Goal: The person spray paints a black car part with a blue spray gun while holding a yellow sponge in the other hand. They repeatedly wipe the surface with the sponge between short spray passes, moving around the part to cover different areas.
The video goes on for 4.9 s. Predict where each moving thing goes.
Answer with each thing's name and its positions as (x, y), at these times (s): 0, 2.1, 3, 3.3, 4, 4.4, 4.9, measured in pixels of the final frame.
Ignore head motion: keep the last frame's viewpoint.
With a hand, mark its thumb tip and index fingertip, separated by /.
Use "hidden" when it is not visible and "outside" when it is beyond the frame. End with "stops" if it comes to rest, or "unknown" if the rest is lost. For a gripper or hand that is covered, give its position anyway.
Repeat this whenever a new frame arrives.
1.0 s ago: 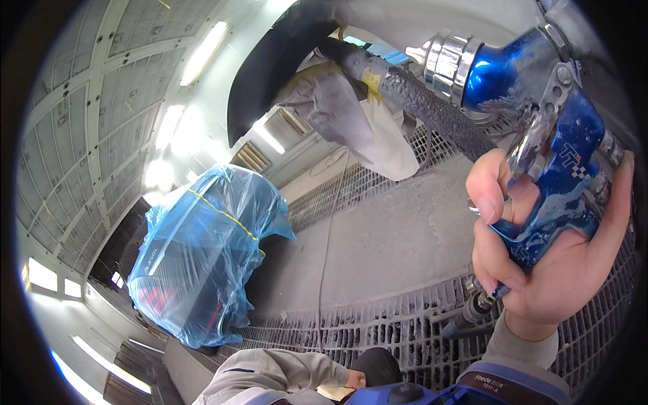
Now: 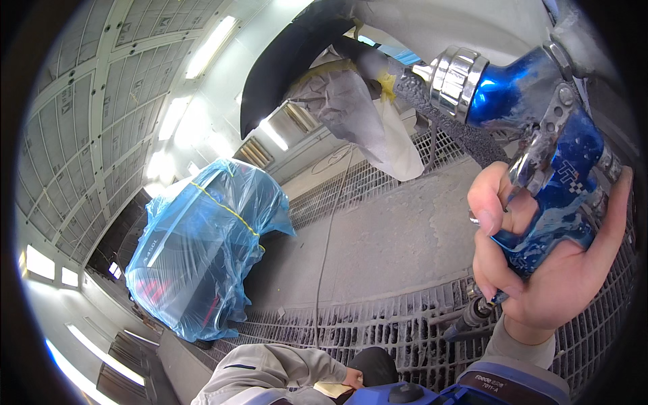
blue spray gun with paint cup: (555, 137) (552, 142) (529, 147) (527, 145) (515, 142) (512, 142) (516, 172)
right hand: (620, 168)/(509, 196) (626, 169)/(506, 180) (600, 163)/(484, 167) (593, 167)/(476, 172) (602, 163)/(475, 219) (605, 165)/(466, 224) (610, 199)/(472, 250)

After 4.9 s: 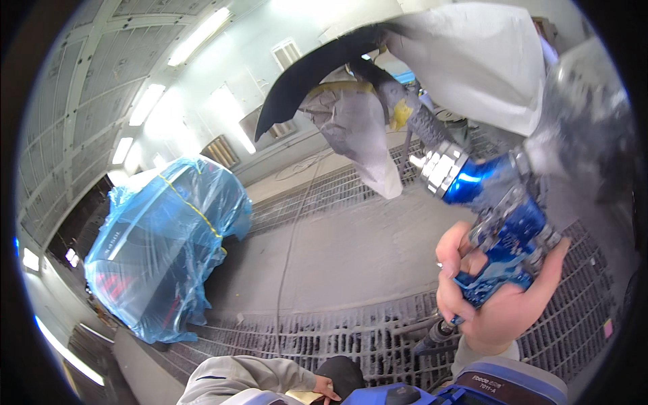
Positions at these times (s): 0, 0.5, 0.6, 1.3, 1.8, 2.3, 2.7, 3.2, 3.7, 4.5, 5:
blue spray gun with paint cup: (503, 208) (505, 250) (500, 260) (520, 293) (509, 307) (482, 324) (542, 284) (554, 234) (547, 237) (470, 218) (490, 181)
yellow sponge cloth: (304, 396) (387, 361) (389, 369) (404, 395) (398, 398) (402, 389) (401, 385) (398, 384) (399, 382) (393, 353) (348, 367)
left hand: (338, 399)/(321, 397) (404, 345)/(418, 330) (412, 349)/(430, 334) (440, 391)/(452, 380) (437, 396)/(453, 390) (446, 373)/(463, 359) (440, 370)/(451, 362) (437, 366)/(444, 363) (434, 365)/(441, 362) (416, 334)/(424, 319) (364, 348)/(362, 347)
right hand: (571, 230)/(466, 263) (584, 284)/(452, 275) (585, 294)/(451, 287) unknown

